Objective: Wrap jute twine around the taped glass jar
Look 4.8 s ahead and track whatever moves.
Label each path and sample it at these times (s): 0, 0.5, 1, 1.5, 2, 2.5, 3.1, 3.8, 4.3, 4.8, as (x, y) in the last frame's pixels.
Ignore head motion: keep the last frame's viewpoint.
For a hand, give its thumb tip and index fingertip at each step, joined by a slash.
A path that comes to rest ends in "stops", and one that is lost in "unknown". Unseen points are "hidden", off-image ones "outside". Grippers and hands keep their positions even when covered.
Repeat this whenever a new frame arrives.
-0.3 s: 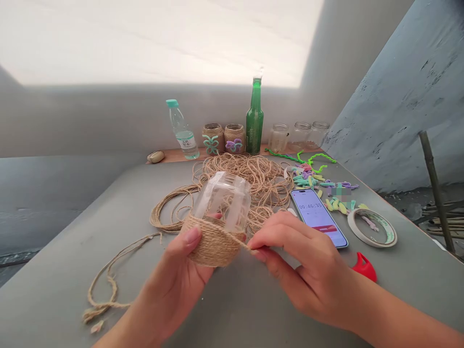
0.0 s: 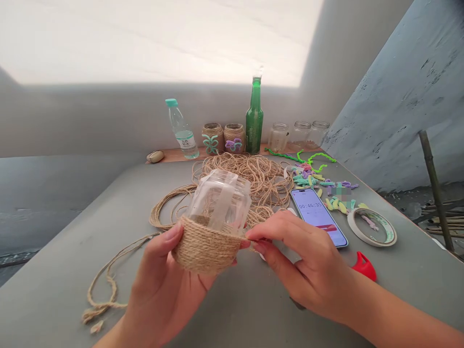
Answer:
twine-wrapped taped glass jar: (213, 221) (226, 221) (217, 221) (225, 224) (225, 222) (226, 229) (223, 228) (230, 226) (214, 220) (220, 226)
tangled jute twine: (253, 188) (249, 179) (251, 181) (249, 178) (248, 178) (244, 181) (243, 180) (245, 180) (250, 188) (252, 183)
left hand: (190, 222)/(213, 213) (196, 221)/(223, 208) (190, 215)/(219, 209) (195, 217)/(228, 213) (201, 219)/(229, 209) (207, 211)/(236, 196) (220, 236)/(238, 216) (219, 227)/(239, 217) (199, 219)/(217, 209) (205, 224)/(229, 215)
right hand: (261, 249)/(245, 243) (265, 251)/(245, 241) (269, 251)/(241, 239) (270, 251)/(242, 238) (269, 251)/(240, 241) (261, 261)/(229, 257) (258, 265)/(228, 258) (262, 259)/(233, 245) (266, 251)/(239, 237) (258, 234)/(256, 206)

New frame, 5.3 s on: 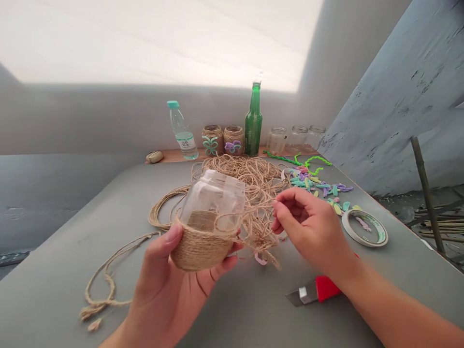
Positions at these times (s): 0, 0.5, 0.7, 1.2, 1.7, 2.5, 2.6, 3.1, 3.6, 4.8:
twine-wrapped taped glass jar: (208, 220) (215, 228) (213, 225) (199, 221) (203, 223) (220, 229) (223, 230) (222, 225) (228, 229) (223, 235)
tangled jute twine: (255, 203) (254, 189) (257, 203) (253, 203) (251, 188) (252, 179) (251, 180) (256, 182) (253, 178) (256, 199)
left hand: (191, 220)/(213, 206) (196, 223)/(222, 211) (196, 226)/(216, 214) (179, 222)/(203, 212) (182, 223)/(212, 212) (191, 221)/(233, 221) (193, 218)/(233, 217) (216, 233)/(227, 213) (203, 230)/(239, 228) (209, 234)/(234, 231)
right hand: (273, 205)/(273, 210) (252, 241)/(249, 223) (259, 226)/(264, 229) (275, 210)/(269, 186) (254, 255)/(252, 234) (247, 247)/(251, 253) (246, 247)/(254, 257) (248, 243)/(253, 258) (248, 245)/(263, 265) (272, 211)/(272, 214)

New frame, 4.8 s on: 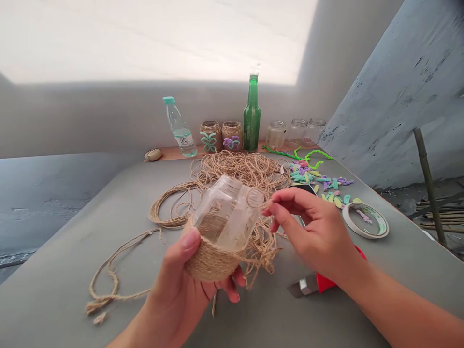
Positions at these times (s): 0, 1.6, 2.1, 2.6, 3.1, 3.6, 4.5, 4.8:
twine-wrapped taped glass jar: (221, 229) hidden hidden hidden (159, 209) (170, 206) (161, 199) (164, 204)
tangled jute twine: (255, 193) (241, 185) (229, 191) (243, 184) (253, 186) (245, 183) (222, 173) (227, 171)
right hand: (271, 204)/(271, 208) (289, 172)/(290, 173) (235, 223)/(237, 221) (271, 171)/(269, 165) (299, 186)/(265, 180) unknown

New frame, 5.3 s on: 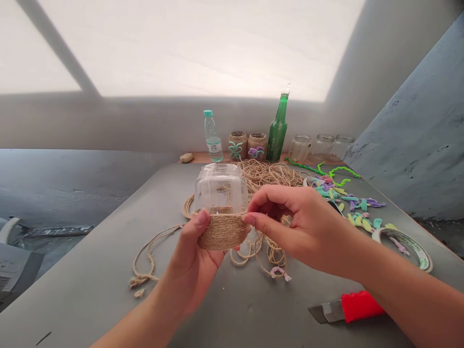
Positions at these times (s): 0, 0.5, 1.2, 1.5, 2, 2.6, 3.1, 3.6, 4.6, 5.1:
left hand: (213, 207)/(230, 205) (213, 215)/(222, 192) (209, 205)/(222, 187) (207, 201)/(234, 193) (213, 210)/(231, 193) (221, 215)/(233, 202) (209, 208)/(233, 201) (210, 207)/(228, 196) (208, 199)/(235, 196) (221, 209)/(238, 205)
right hand: (247, 219)/(251, 226) (250, 221)/(253, 228) (252, 220)/(253, 230) (254, 217)/(256, 227) (257, 218)/(258, 229) (254, 220)/(254, 232) (258, 218)/(257, 230) (260, 219)/(257, 231) (254, 229)/(263, 246) (256, 225)/(261, 243)

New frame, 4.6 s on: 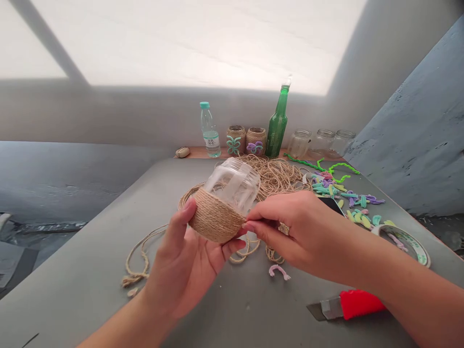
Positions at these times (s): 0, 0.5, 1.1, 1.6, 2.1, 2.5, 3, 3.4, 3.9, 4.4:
left hand: (203, 195)/(233, 192) (217, 206)/(236, 201) (203, 196)/(229, 191) (208, 198)/(230, 193) (198, 196)/(223, 188) (212, 203)/(231, 200) (201, 201)/(231, 199) (211, 201)/(235, 193) (205, 204)/(234, 201) (207, 201)/(231, 196)
right hand: (253, 227)/(262, 245) (255, 223)/(260, 241) (251, 227)/(267, 245) (252, 223)/(252, 228) (253, 225)/(253, 234) (252, 224)/(252, 233) (253, 223)/(257, 237) (253, 220)/(257, 233) (256, 216)/(245, 216) (257, 219)/(235, 216)

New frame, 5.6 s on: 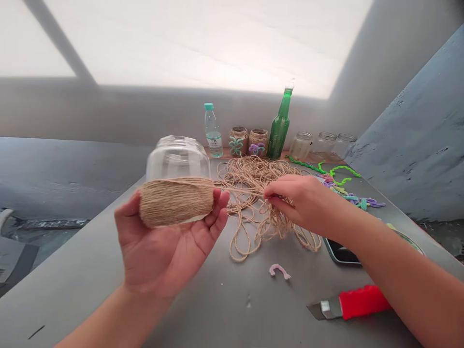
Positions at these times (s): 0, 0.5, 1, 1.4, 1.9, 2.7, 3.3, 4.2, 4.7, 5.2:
twine-wrapped taped glass jar: (178, 182) (185, 191) (195, 203) (205, 215) (212, 204) (217, 206) (218, 203) (217, 205) (222, 212) (229, 226)
tangled jute twine: (260, 196) (264, 186) (272, 183) (285, 175) (273, 173) (278, 174) (279, 174) (277, 174) (275, 174) (274, 171)
red utility knife: (354, 304) (365, 310) stops
right hand: (272, 198)/(269, 204) (280, 173)/(280, 166) (292, 166)/(286, 160) (241, 246)/(243, 229) (262, 223)/(265, 224) (259, 212)/(249, 216) (258, 215)/(242, 212) (271, 219)/(236, 216) (272, 219)/(235, 223) (268, 216)/(241, 198)

